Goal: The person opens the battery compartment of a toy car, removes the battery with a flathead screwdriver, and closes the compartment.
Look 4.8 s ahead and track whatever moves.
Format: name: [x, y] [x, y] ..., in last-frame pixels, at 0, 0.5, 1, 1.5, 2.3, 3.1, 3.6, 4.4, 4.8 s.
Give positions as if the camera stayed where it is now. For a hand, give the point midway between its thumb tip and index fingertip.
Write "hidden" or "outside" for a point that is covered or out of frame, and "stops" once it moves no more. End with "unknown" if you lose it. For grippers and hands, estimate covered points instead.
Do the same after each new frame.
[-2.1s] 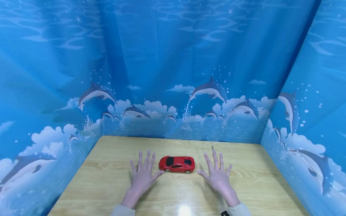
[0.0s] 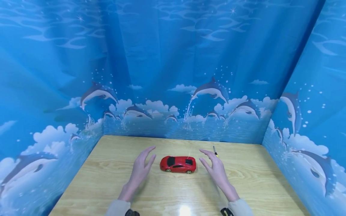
red toy car: [178, 164] [178, 164] [179, 164] [178, 164] [179, 165] [180, 164] [180, 162] [181, 157] [182, 156]
left hand: [155, 151] [163, 156] [167, 163] [168, 164] [168, 164] [169, 163] [168, 162] [168, 155] [168, 155]
right hand: [200, 155] [191, 159] [190, 163] [189, 164] [189, 165] [191, 164] [191, 163] [193, 157] [195, 152]

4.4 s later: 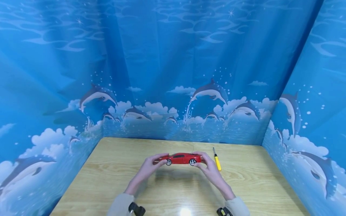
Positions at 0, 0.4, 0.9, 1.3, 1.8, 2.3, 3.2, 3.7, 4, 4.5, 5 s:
red toy car: [180, 159] [181, 158] [182, 155] [182, 157] [182, 160] [183, 163] [183, 171] stops
black battery cover: hidden hidden [182, 157] [181, 157] [181, 159] [183, 162] [183, 169] stops
left hand: [167, 157] [167, 156] [166, 157] [167, 155] [167, 157] [166, 159] [166, 167] [166, 170] [166, 169] [169, 167] [174, 172]
right hand: [193, 158] [194, 154] [196, 151] [197, 150] [197, 154] [198, 160] [199, 168] stops

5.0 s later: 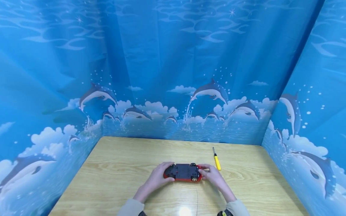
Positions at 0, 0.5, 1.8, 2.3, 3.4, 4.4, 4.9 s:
black battery cover: [183, 171] [183, 171] [182, 173] [182, 174] [184, 170] [195, 159] [209, 162]
right hand: [199, 168] [192, 158] [176, 167] [175, 167] [178, 163] [195, 152] [210, 155]

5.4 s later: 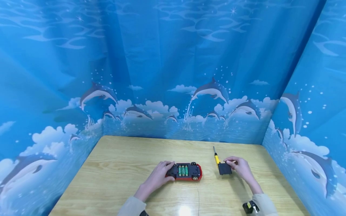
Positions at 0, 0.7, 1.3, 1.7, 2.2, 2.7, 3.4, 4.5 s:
black battery cover: [224, 169] [230, 175] stops
right hand: [226, 162] [231, 170] [230, 167] [223, 160] [205, 157] [192, 162] [192, 166] [191, 174]

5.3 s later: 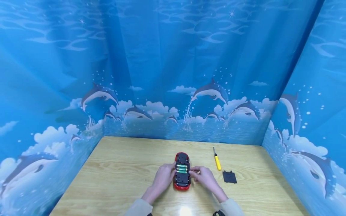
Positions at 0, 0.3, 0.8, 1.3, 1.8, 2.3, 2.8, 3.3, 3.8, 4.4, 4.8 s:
yellow-handled screwdriver: [217, 160] [217, 160] [217, 160] [217, 160] [217, 160] [217, 160] [217, 160] [216, 159] [215, 157] [212, 155] [210, 155]
left hand: [175, 167] [177, 169] [180, 174] stops
right hand: [189, 171] [189, 172] [189, 174] [189, 175] [197, 162] [211, 152] [215, 154] [216, 158] [214, 157] [211, 155] [208, 154]

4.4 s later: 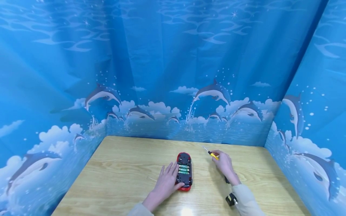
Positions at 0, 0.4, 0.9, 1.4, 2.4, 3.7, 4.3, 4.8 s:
yellow-handled screwdriver: [214, 156] [211, 155] [207, 155] [203, 155] [201, 161] [200, 162] [196, 161] [194, 161]
right hand: [213, 155] [210, 154] [205, 155] [203, 156] [202, 161] [200, 161] [199, 159] [197, 158]

